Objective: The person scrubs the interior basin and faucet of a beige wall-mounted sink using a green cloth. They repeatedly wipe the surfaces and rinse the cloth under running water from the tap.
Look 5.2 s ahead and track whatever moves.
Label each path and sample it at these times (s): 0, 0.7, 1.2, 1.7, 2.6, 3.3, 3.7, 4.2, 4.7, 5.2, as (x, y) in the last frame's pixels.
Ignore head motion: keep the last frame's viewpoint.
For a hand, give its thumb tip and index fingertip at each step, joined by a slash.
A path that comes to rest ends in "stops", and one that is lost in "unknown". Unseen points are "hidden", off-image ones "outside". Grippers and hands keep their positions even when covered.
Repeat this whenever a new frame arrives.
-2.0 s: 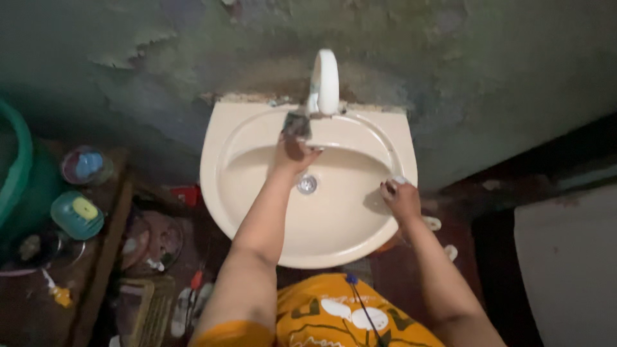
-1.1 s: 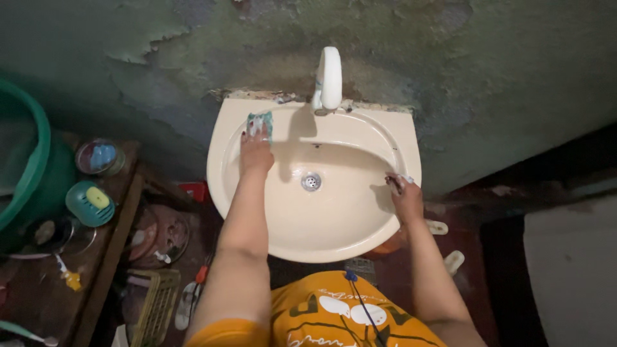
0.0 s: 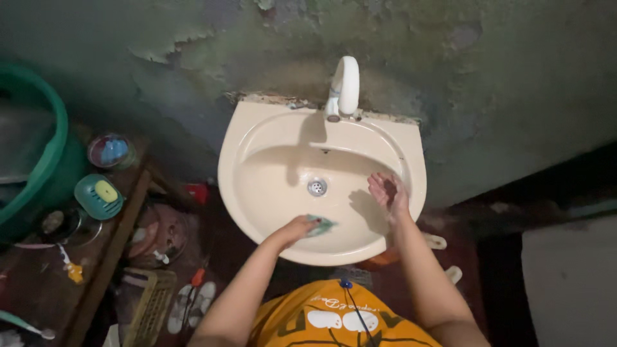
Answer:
green scrubbing cloth: (319, 226) (270, 200) (285, 194) (331, 218) (335, 105) (328, 90) (338, 56) (326, 69) (325, 93) (326, 109)
left hand: (317, 220)/(321, 221) (268, 196)/(272, 193) (278, 196)/(284, 191) (326, 220)/(328, 215) (284, 200)/(283, 196) (262, 195)/(261, 198) stops
right hand: (391, 176)/(377, 174) (404, 189)/(383, 188) (374, 193)/(357, 194) (339, 223)/(333, 209) (327, 114)/(327, 98) (337, 109)/(333, 102) (349, 47)/(340, 52) (343, 73)/(335, 76) (316, 114)/(317, 104) (321, 124)/(316, 110)

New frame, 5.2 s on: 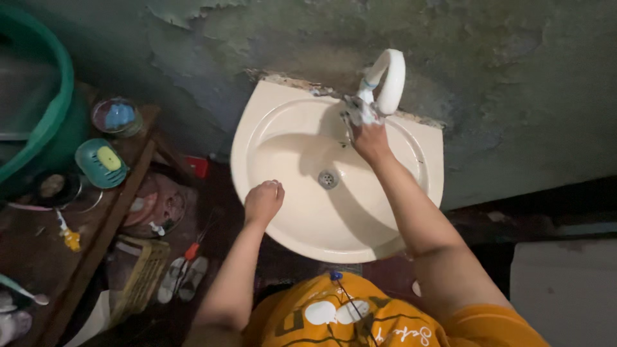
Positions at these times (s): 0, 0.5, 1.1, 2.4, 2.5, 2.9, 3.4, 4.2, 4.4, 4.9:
green scrubbing cloth: (359, 108) (363, 125) (359, 119) (357, 119) (355, 124) (385, 123) (374, 74) (363, 61) (371, 84) (356, 94)
right hand: (350, 123)/(347, 109) (360, 140)/(356, 125) (377, 101)/(365, 97) (373, 87)/(361, 90) (371, 97)/(355, 104) (393, 110)/(386, 112) (373, 87)/(373, 86) (391, 58)/(382, 50) (368, 97)/(375, 89) (345, 114)/(347, 106)

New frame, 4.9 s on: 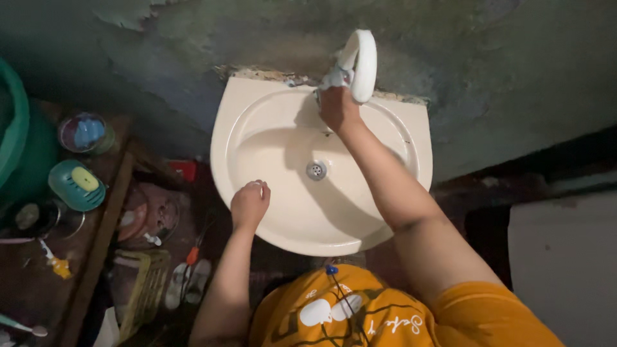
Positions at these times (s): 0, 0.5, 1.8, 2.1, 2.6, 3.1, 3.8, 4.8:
green scrubbing cloth: (333, 81) (354, 120) (366, 126) (337, 118) (380, 126) (398, 146) (416, 165) (415, 191)
right hand: (324, 104)/(325, 95) (364, 117)/(357, 113) (336, 134)/(362, 115) (323, 138)/(330, 133) (347, 145)/(372, 140) (365, 168)/(394, 132) (391, 185)/(414, 152) (413, 210)/(404, 196)

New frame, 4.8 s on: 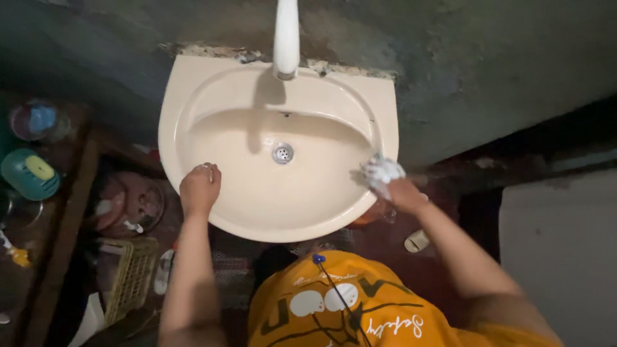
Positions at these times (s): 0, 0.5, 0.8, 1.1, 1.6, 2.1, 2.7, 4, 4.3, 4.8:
green scrubbing cloth: (376, 171) (371, 182) (306, 204) (363, 162) (281, 204) (282, 203) (328, 199) (327, 164) (239, 162) (203, 167)
left hand: (214, 165)/(212, 173) (216, 169)/(213, 174) (216, 169)/(214, 174) (223, 177)/(217, 179) (257, 190)/(243, 181) (314, 221)/(309, 205) (339, 211)/(341, 204) (346, 186)/(342, 175) (268, 189)/(257, 164) (214, 200)/(212, 198)
right hand: (374, 190)/(364, 176) (365, 201)/(357, 191) (299, 224)/(299, 218) (339, 195)/(342, 180) (269, 220)/(269, 205) (351, 177)/(350, 172) stops

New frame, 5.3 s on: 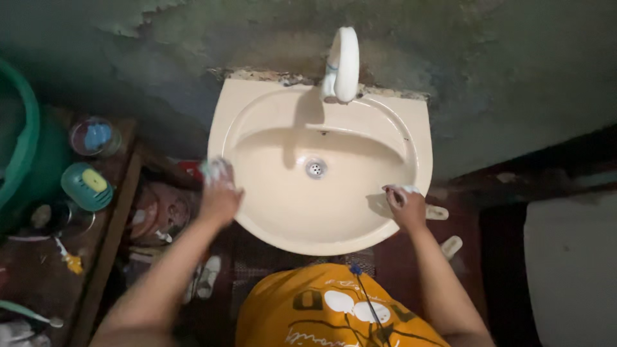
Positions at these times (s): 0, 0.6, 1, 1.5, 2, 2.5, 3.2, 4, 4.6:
green scrubbing cloth: (214, 171) (270, 91) (273, 93) (339, 114) (391, 133) (251, 120) (260, 111) (383, 132) (385, 133)
left hand: (242, 190)/(229, 175) (310, 111)/(278, 81) (311, 107)/(281, 82) (357, 136)/(342, 104) (399, 165)/(402, 142) (301, 126)/(268, 112) (301, 128)/(268, 102) (378, 153)/(388, 137) (385, 146)/(393, 133)

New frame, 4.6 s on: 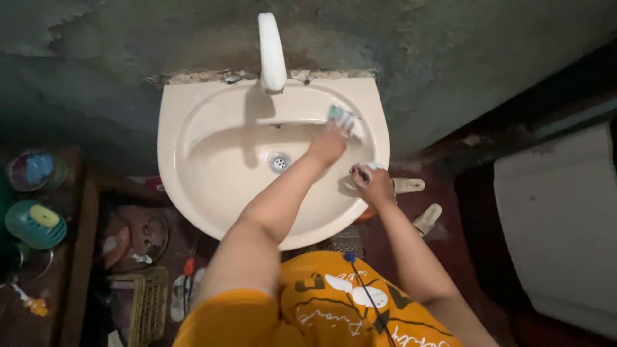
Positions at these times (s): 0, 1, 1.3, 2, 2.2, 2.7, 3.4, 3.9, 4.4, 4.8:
green scrubbing cloth: (340, 118) (320, 117) (222, 141) (226, 158) (335, 157) (316, 156) (279, 161) (277, 161) (281, 159) (281, 157)
left hand: (342, 131)/(348, 117) (331, 146)/(328, 131) (257, 136)/(231, 130) (252, 144)/(229, 147) (347, 179)/(341, 168) (329, 180)/(321, 158) (300, 179)/(283, 162) (297, 177)/(283, 161) (296, 174)/(286, 160) (277, 172)/(289, 162)

